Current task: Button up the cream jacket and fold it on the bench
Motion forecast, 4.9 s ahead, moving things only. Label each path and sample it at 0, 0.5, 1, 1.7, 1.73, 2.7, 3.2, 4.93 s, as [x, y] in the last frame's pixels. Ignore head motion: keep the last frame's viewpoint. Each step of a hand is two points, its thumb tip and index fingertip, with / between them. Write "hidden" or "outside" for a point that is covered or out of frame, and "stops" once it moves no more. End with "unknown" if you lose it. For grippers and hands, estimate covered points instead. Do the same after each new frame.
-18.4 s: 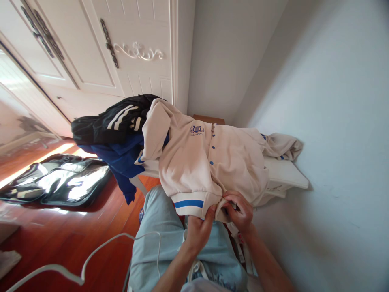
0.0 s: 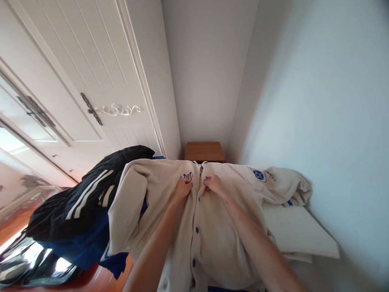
cream jacket with blue trim: [199, 221] [199, 222] [200, 221] [202, 216] [203, 216] [202, 213] [200, 217] [199, 218]
left hand: [191, 185]/[192, 185] [196, 180]/[194, 184] [201, 181]/[198, 180] [200, 170]/[201, 169] [200, 170]/[201, 169] [200, 164]/[201, 166] [200, 180]/[198, 174] [159, 156]/[160, 156]

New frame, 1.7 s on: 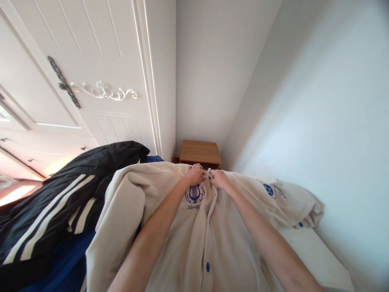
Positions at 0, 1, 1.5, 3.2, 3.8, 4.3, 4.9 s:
left hand: [204, 178]/[205, 177] [205, 172]/[205, 174] [208, 193]/[204, 185] [158, 159]/[158, 158] [182, 163]/[178, 159] [196, 172]/[192, 168] [200, 207]/[197, 193]
right hand: [210, 180]/[210, 179] [213, 174]/[212, 167] [204, 185]/[200, 178] [230, 167]/[229, 169] [210, 170]/[209, 165] [206, 171]/[207, 170] [199, 222]/[197, 208]

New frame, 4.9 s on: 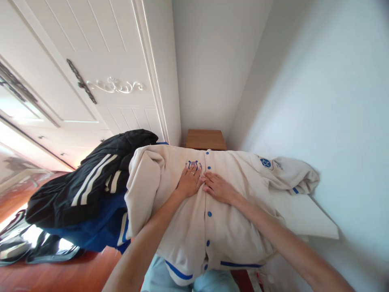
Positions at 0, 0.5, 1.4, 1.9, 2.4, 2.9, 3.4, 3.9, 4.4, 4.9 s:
cream jacket with blue trim: [208, 204] [209, 208] [209, 191] [209, 192] [208, 203] [210, 205] [211, 204] [209, 205] [211, 204] [210, 210]
left hand: [203, 178]/[201, 169] [187, 169]/[186, 161] [191, 137]/[189, 138] [193, 143]/[192, 143] [209, 176]/[205, 167] [208, 201]/[202, 186] [227, 210]/[225, 192] [228, 211]/[225, 193] [232, 219]/[223, 197] [195, 285]/[202, 280]
right hand: [203, 189]/[202, 180] [216, 169]/[215, 165] [220, 139]/[220, 140] [213, 144]/[213, 143] [220, 168]/[217, 160] [240, 179]/[237, 170] [248, 175]/[245, 169] [244, 159]/[243, 154] [199, 183]/[193, 176] [183, 212]/[177, 195]

